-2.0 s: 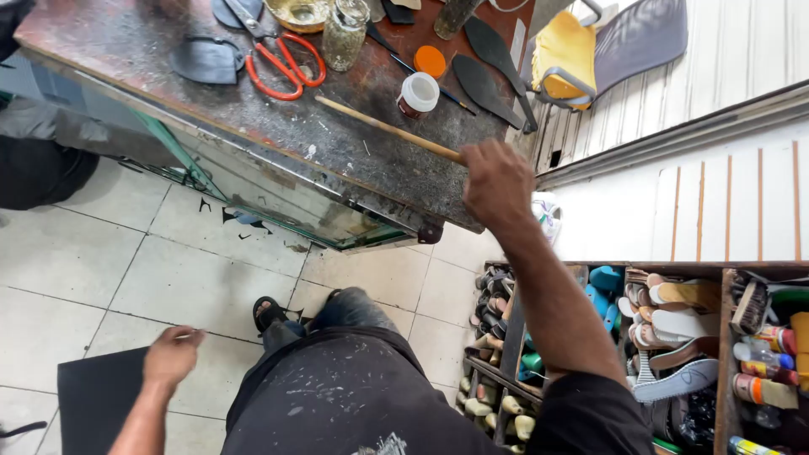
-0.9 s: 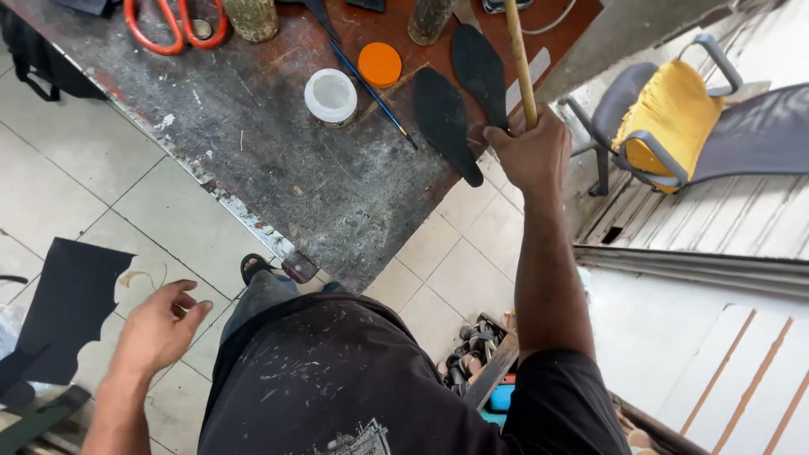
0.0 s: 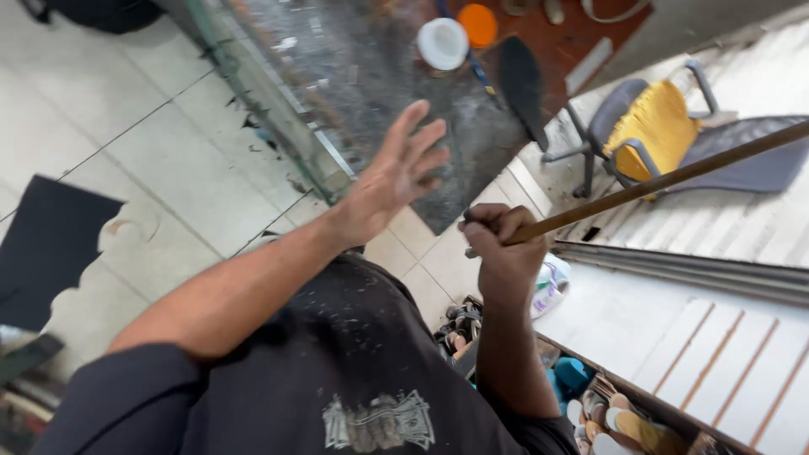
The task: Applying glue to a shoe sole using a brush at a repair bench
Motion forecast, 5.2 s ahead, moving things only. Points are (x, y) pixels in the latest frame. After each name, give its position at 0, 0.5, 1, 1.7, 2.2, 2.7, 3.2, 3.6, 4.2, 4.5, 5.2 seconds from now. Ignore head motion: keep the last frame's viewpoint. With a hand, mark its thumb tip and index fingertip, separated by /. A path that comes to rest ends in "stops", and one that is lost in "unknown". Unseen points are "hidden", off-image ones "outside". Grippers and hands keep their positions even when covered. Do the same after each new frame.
long wooden-handled glue brush: (645, 190) (525, 271) (591, 223) outside (567, 12) (576, 22) (685, 63) outside outside outside (584, 35)
black rubber shoe sole: (432, 106) (300, 157) (290, 161) (306, 200) (305, 158) (299, 162) (301, 181) (314, 193) (308, 195) (312, 201) (329, 195)
left hand: (407, 188)/(419, 105) (213, 117)/(337, 134) (179, 131)/(313, 118) (271, 214)/(312, 150) (238, 152)/(306, 119) (232, 151)/(307, 125) (240, 157)/(316, 136) (261, 170)/(328, 144) (257, 176)/(319, 151) (263, 185)/(327, 157) (282, 190)/(333, 151)
right hand: (471, 226)/(503, 240) (493, 262)/(460, 253) (504, 185)/(517, 173) (496, 25)/(494, 24) (542, 14)/(560, 10) (541, 25)/(552, 16) (588, 40)/(607, 35) (502, 26)/(511, 14) (489, 30)/(487, 17) (466, 27)/(470, 22) (576, 16)/(571, 27)

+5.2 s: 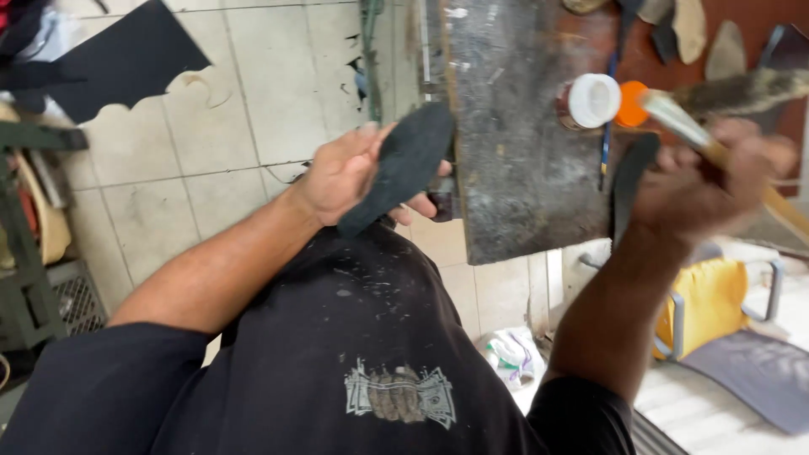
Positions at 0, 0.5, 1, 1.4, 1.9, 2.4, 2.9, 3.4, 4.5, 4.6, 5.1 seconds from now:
long wooden-handled glue brush: (740, 171) (624, 221) (666, 242) (696, 191) (703, 184) (607, 270) (514, 363) (558, 212) (676, 232) (697, 221) (664, 277)
black rubber shoe sole: (404, 164) (426, 173) (433, 192) (440, 195) (436, 202) (368, 180) (261, 174) (300, 230) (396, 177) (403, 178) (412, 161)
left hand: (373, 131)/(436, 128) (395, 152)/(457, 134) (408, 221)/(464, 136) (411, 231)/(453, 129) (399, 240)/(448, 140) (304, 189)/(397, 107) (155, 176)/(316, 92) (207, 165)/(373, 189) (310, 167)/(436, 114) (318, 162)/(441, 117) (323, 130)/(435, 97)
right hand: (746, 148)/(731, 156) (505, 170)/(523, 165) (563, 187)/(575, 203) (583, 128)/(593, 143) (584, 127)/(609, 138) (461, 222)/(469, 226) (380, 224)/(381, 269) (457, 142)/(456, 165) (529, 200)/(535, 202) (586, 168)/(595, 184) (514, 221)/(516, 236)

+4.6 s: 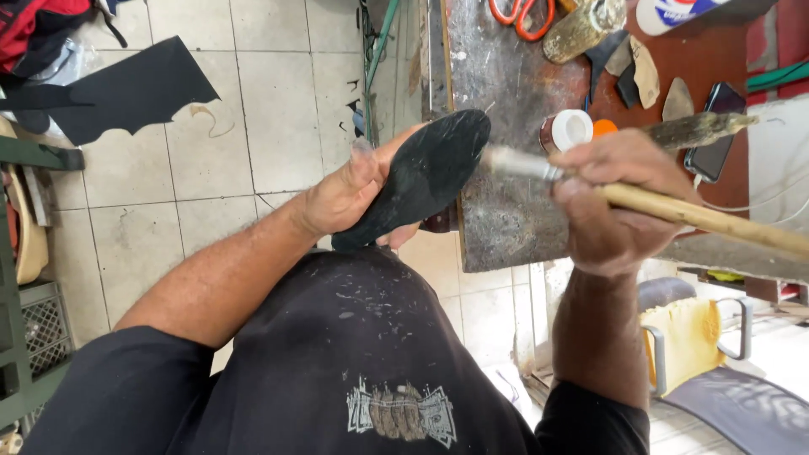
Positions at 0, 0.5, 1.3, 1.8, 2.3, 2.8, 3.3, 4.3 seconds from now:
long wooden-handled glue brush: (664, 207) (642, 256) (720, 184) (746, 138) (721, 178) (623, 180) (639, 179) (648, 297)
black rubber shoe sole: (423, 176) (428, 167) (436, 186) (413, 176) (424, 157) (443, 199) (445, 194) (453, 158)
left hand: (360, 153)/(454, 130) (358, 134)/(447, 116) (413, 171)/(462, 151) (385, 204)/(423, 156) (373, 144)/(442, 159) (383, 147)/(472, 200) (377, 154)/(450, 218) (382, 140)/(462, 164)
right hand: (575, 170)/(583, 180) (516, 216)/(518, 228) (629, 105)/(642, 121) (596, 127)/(602, 125) (661, 133)/(655, 148) (517, 161)/(520, 160) (535, 120)/(544, 131) (535, 217)/(540, 240)

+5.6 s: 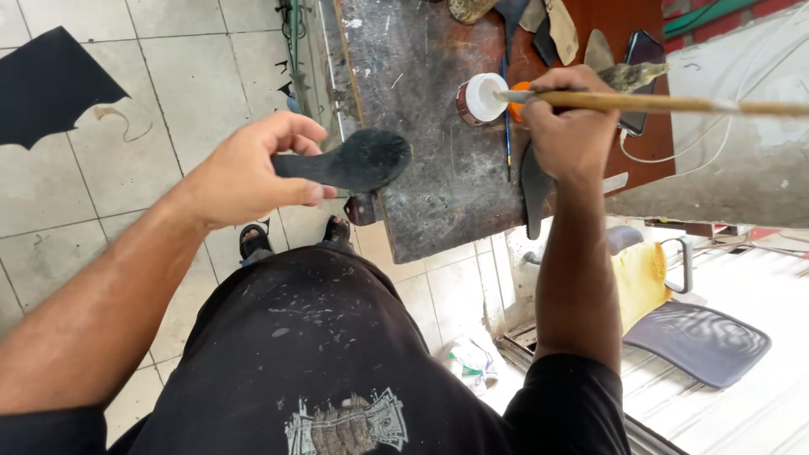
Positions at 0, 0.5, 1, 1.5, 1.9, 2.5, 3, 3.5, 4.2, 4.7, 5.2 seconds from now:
long wooden-handled glue brush: (651, 104) (648, 93) (500, 214) (323, 263) (404, 179) (288, 241) (373, 261) (452, 288) (474, 240) (382, 283) (185, 436)
black rubber shoe sole: (354, 162) (337, 144) (276, 254) (228, 264) (151, 278) (107, 279) (151, 282) (219, 297) (288, 355) (253, 388) outside
left hand: (320, 194)/(325, 141) (300, 148)/(302, 106) (237, 203)/(304, 190) (132, 239)/(264, 187) (13, 265)/(205, 192) outside/(173, 183) outside/(197, 180) (66, 302)/(254, 198) (174, 363)/(311, 267) (129, 414)/(256, 295) outside/(83, 357)
right hand: (534, 99)/(536, 91) (537, 93)/(552, 83) (447, 236)/(455, 204) (265, 263)/(292, 276) (287, 154)/(316, 161) (189, 201)/(190, 209) (255, 244)/(239, 257) (349, 267)/(339, 277) (365, 229)/(375, 241) (294, 265)/(299, 288) (91, 374)/(89, 417)

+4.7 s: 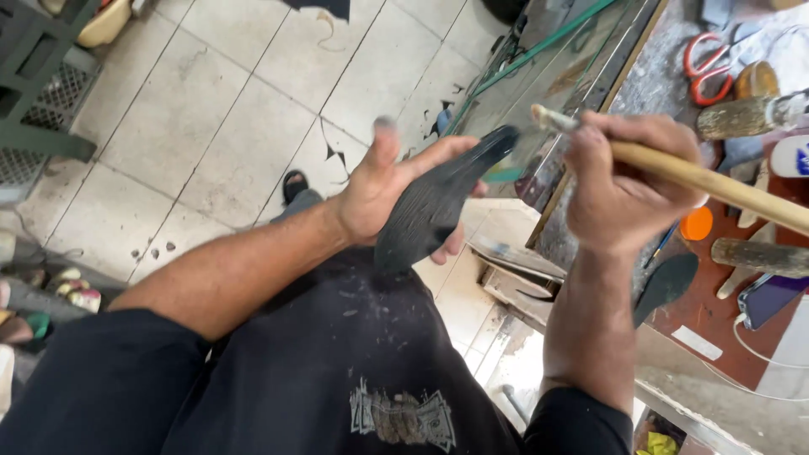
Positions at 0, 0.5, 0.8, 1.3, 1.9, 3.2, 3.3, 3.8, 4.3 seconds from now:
long wooden-handled glue brush: (683, 172) (581, 112) (423, 55) outside outside outside outside (70, 39) (103, 57)
black rubber shoe sole: (432, 205) (307, 136) (190, 75) (128, 31) outside outside outside outside outside
left hand: (381, 130)/(486, 148) (203, 58)/(374, 76) outside/(279, 7) outside outside outside outside outside outside
right hand: (597, 126)/(610, 134) (494, 49)/(494, 63) (334, 41)/(319, 54) outside outside/(243, 1) outside outside (54, 59)/(80, 53) (79, 78)/(118, 76)

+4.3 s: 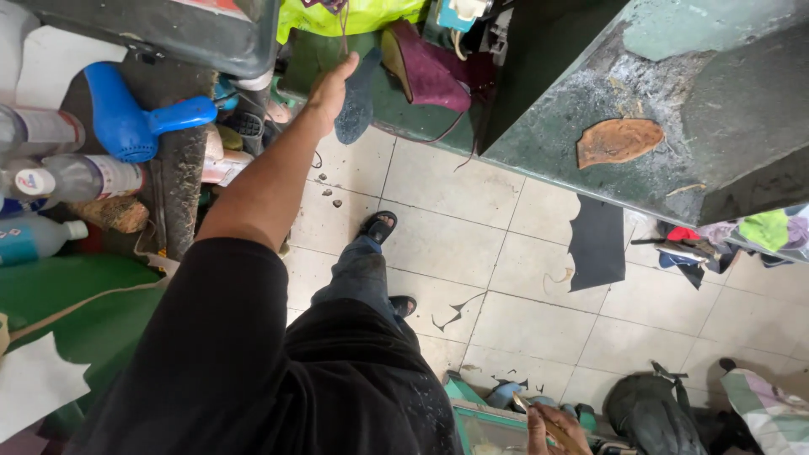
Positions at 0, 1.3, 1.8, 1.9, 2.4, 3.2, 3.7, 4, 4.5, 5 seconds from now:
long wooden-handled glue brush: (551, 428) outside outside outside outside outside outside outside outside outside
left hand: (355, 54)/(352, 56) (396, 252)/(396, 227) (499, 453)/(512, 414) outside outside outside outside outside outside outside
right hand: (529, 404)/(533, 406) outside outside outside outside outside outside outside outside outside

